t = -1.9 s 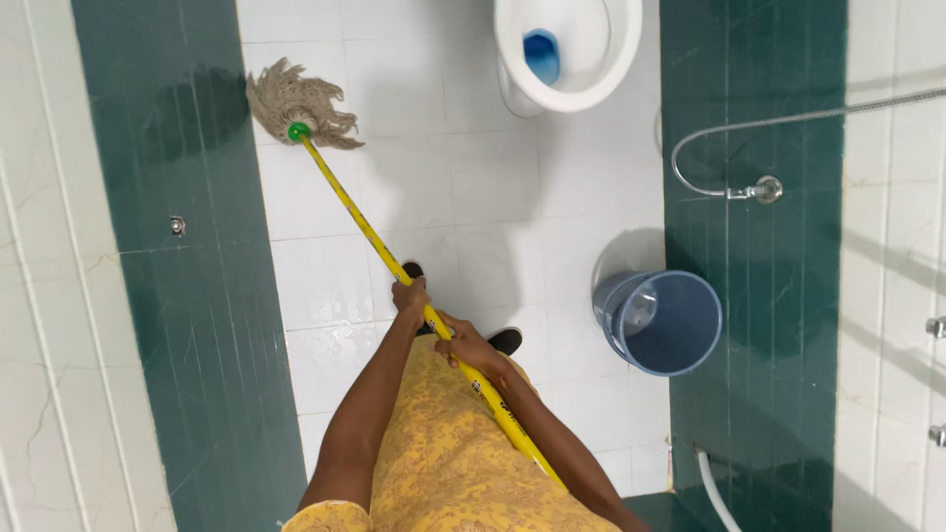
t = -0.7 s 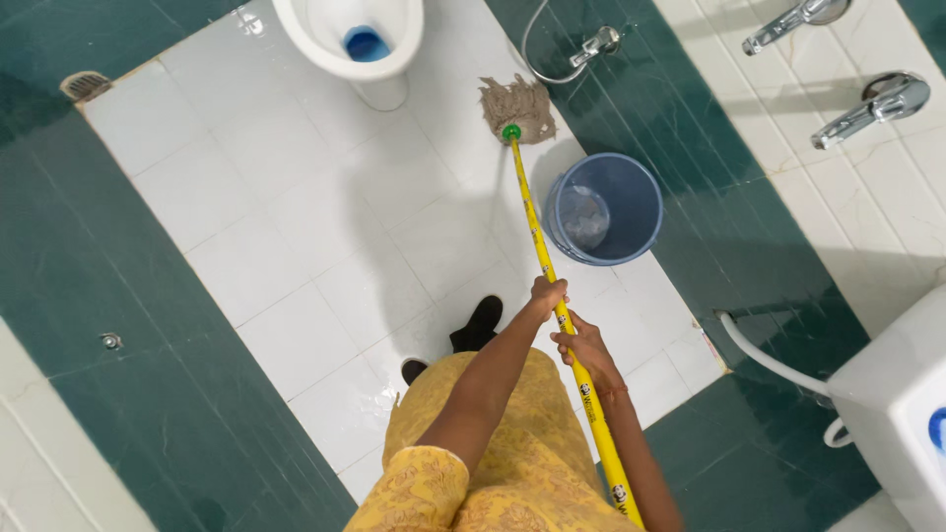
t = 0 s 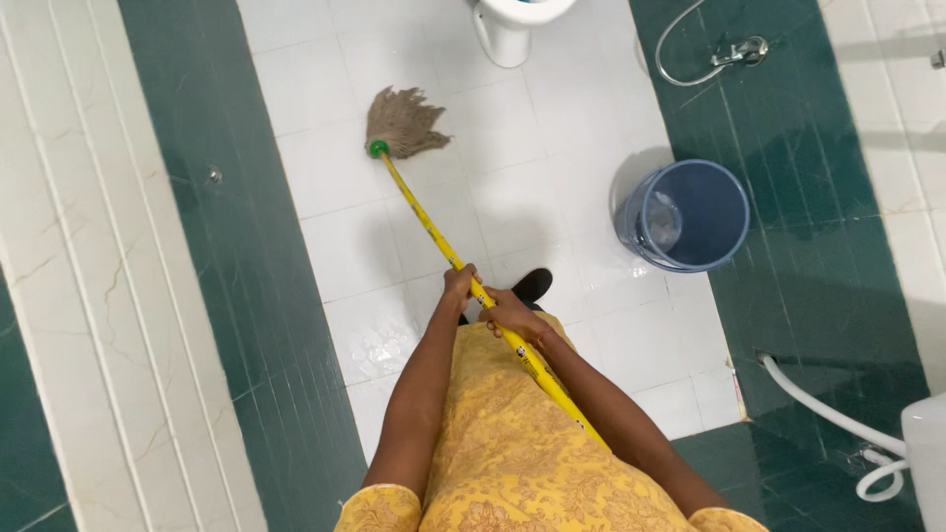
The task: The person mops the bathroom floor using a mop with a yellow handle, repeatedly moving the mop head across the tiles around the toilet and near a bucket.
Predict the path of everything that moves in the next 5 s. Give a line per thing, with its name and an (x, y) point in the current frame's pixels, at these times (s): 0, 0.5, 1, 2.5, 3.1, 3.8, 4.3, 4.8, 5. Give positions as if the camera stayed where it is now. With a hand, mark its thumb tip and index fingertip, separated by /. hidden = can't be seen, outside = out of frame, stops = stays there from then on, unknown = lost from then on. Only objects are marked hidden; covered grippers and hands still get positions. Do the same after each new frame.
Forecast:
yellow-handled string mop: (446, 250) (394, 296) (466, 288) (530, 333) (426, 384) (521, 359) (646, 334) (629, 353) (595, 360)
left hand: (477, 266)/(478, 272) (428, 300)/(428, 308) (496, 301)/(493, 307) (555, 353)/(544, 353) (460, 386)/(462, 390) (551, 369)/(549, 376) (668, 363)/(646, 363) (648, 387)/(629, 383) (616, 393)/(600, 389)
right hand: (480, 316)/(475, 292) (439, 359)/(430, 331) (522, 361)/(511, 322) (556, 420)/(557, 417) (476, 449)/(472, 437) (579, 440)/(570, 425) (680, 424)/(672, 409) (642, 443)/(646, 438) (611, 456)/(614, 449)

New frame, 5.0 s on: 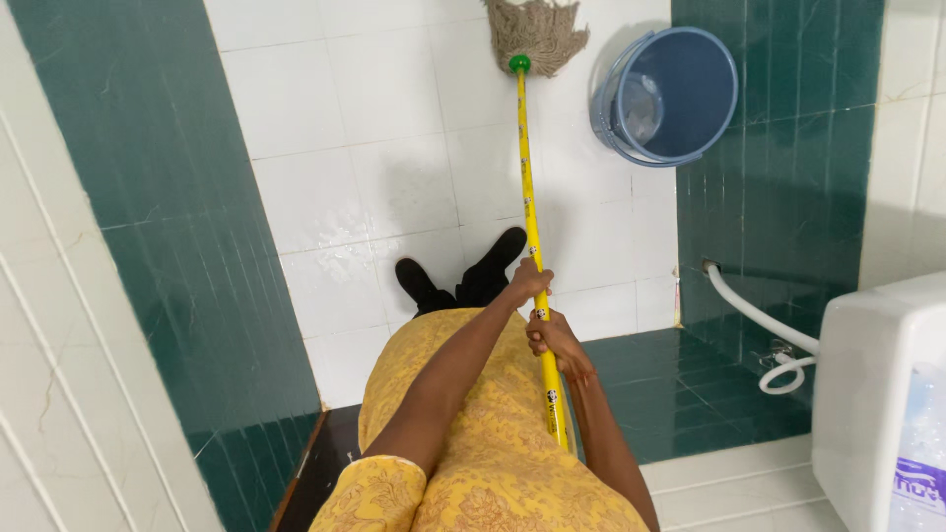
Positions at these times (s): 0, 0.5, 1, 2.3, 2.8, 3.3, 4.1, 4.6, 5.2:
yellow-handled string mop: (532, 233) (413, 245) (385, 265) (612, 172) (565, 143) (539, 122) (586, 63) (574, 10) (646, 2)
left hand: (550, 273)/(535, 269) (447, 266)/(445, 272) (426, 272)/(426, 278) (626, 214)/(605, 213) (577, 191)/(570, 199) (537, 155)/(527, 176) (560, 58)/(556, 66) (544, 51)/(539, 60) (607, 42)/(594, 64)
right hand: (528, 326)/(532, 320) (440, 325)/(443, 322) (434, 335)/(442, 328) (621, 248)/(625, 251) (547, 213)/(552, 220) (520, 152)/(512, 159) (566, 95)/(562, 103) (557, 44)/(552, 50) (529, 63)/(544, 77)

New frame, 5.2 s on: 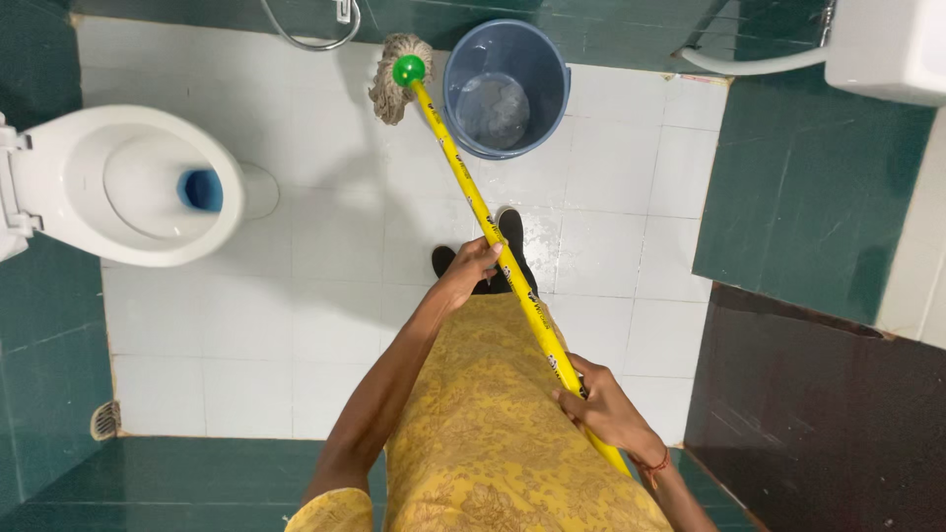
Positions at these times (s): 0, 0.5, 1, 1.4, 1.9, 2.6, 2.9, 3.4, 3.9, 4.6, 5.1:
yellow-handled string mop: (486, 223) (544, 208) (546, 193) (564, 175) (573, 178) (607, 150) (642, 108) (591, 128) (598, 107) (633, 133) (649, 126)
left hand: (499, 245)/(508, 247) (543, 220)/(548, 230) (524, 188)/(533, 196) (478, 193)/(487, 195) (511, 199)/(519, 198) (572, 151)/(582, 155) (631, 122)/(627, 137) (547, 121)/(550, 128) (557, 129)/(570, 148) (609, 135)/(614, 143) (669, 148)/(671, 152)
right hand: (552, 395)/(548, 359) (564, 377)/(561, 344) (554, 272)/(551, 263) (566, 205)/(566, 210) (585, 215)/(586, 221) (627, 163)/(639, 158) (705, 119)/(712, 116) (596, 142)/(602, 138) (619, 137)/(618, 128) (715, 160)/(711, 140) (828, 221)/(819, 193)

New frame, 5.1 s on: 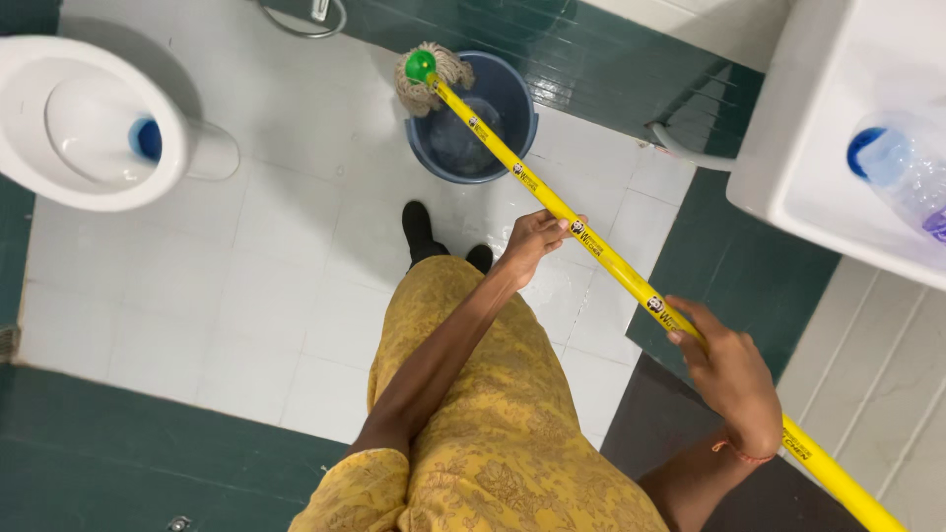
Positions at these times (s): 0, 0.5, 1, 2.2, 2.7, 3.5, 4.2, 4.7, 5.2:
yellow-handled string mop: (550, 201) (426, 208) (402, 274) (315, 381) (329, 437) (375, 320) (443, 215) (372, 303) (337, 428)
left hand: (572, 225)/(575, 228) (454, 208)/(463, 202) (412, 322)/(420, 314) (356, 338)/(363, 341) (355, 405)/(364, 399) (413, 298)/(421, 299) (492, 211)/(477, 223) (417, 288)/(423, 294) (362, 396)/(373, 395)
right hand: (670, 335)/(672, 306) (530, 268)/(522, 245) (428, 284)/(422, 268) (358, 445)/(349, 414) (372, 459)/(347, 435) (431, 352)/(416, 322) (496, 265)/(494, 244) (426, 338)/(423, 321) (377, 448)/(370, 427)

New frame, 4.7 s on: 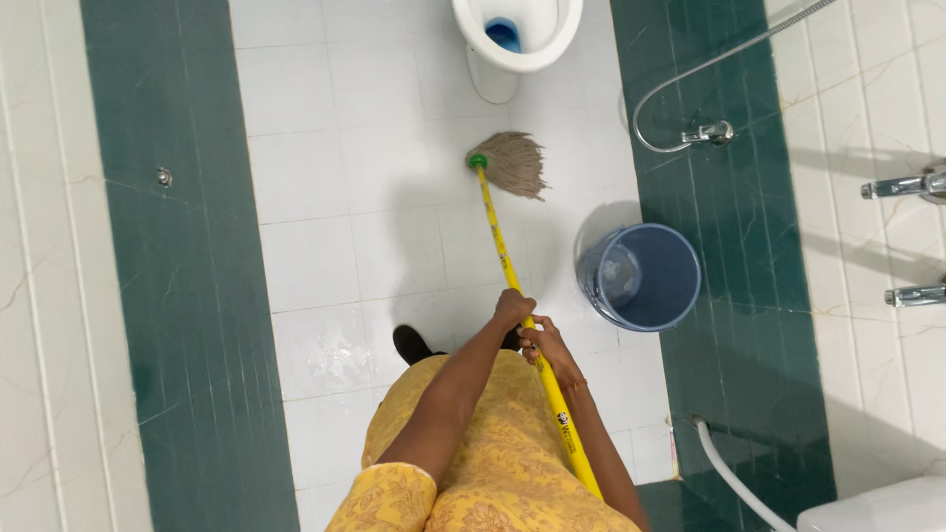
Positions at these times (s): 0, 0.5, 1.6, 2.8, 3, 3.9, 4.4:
yellow-handled string mop: (508, 269) (368, 289) (497, 248) (547, 270) (493, 256) (320, 237) (356, 231)
left hand: (532, 301)/(523, 308) (403, 297)/(399, 306) (523, 263)/(521, 278) (563, 307)/(552, 318) (514, 287)/(505, 295) (354, 244)/(362, 258) (393, 243)/(396, 256)
right hand: (521, 333)/(526, 322) (390, 338)/(396, 321) (524, 299)/(518, 280) (529, 320)/(533, 319) (477, 302)/(481, 303) (349, 277)/(352, 268) (387, 285)/(390, 262)

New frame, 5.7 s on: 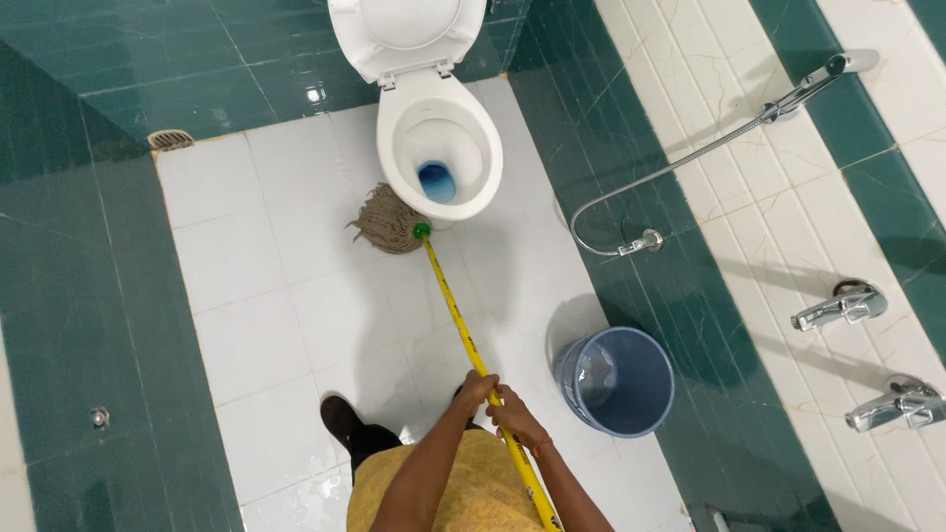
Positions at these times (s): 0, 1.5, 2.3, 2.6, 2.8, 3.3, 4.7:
yellow-handled string mop: (473, 353) (254, 395) (356, 368) (435, 361) (465, 367) (426, 365) (283, 355)
left hand: (501, 376)/(495, 380) (297, 403)/(301, 414) (392, 379)/(393, 388) (467, 380)/(460, 387) (494, 393)/(481, 393) (452, 396)/(452, 401) (326, 359)/(327, 368)
right hand: (486, 409)/(491, 389) (284, 445)/(296, 430) (387, 434)/(388, 395) (456, 433)/(460, 398) (475, 437)/(485, 409) (429, 435)/(441, 412) (320, 411)/(319, 382)

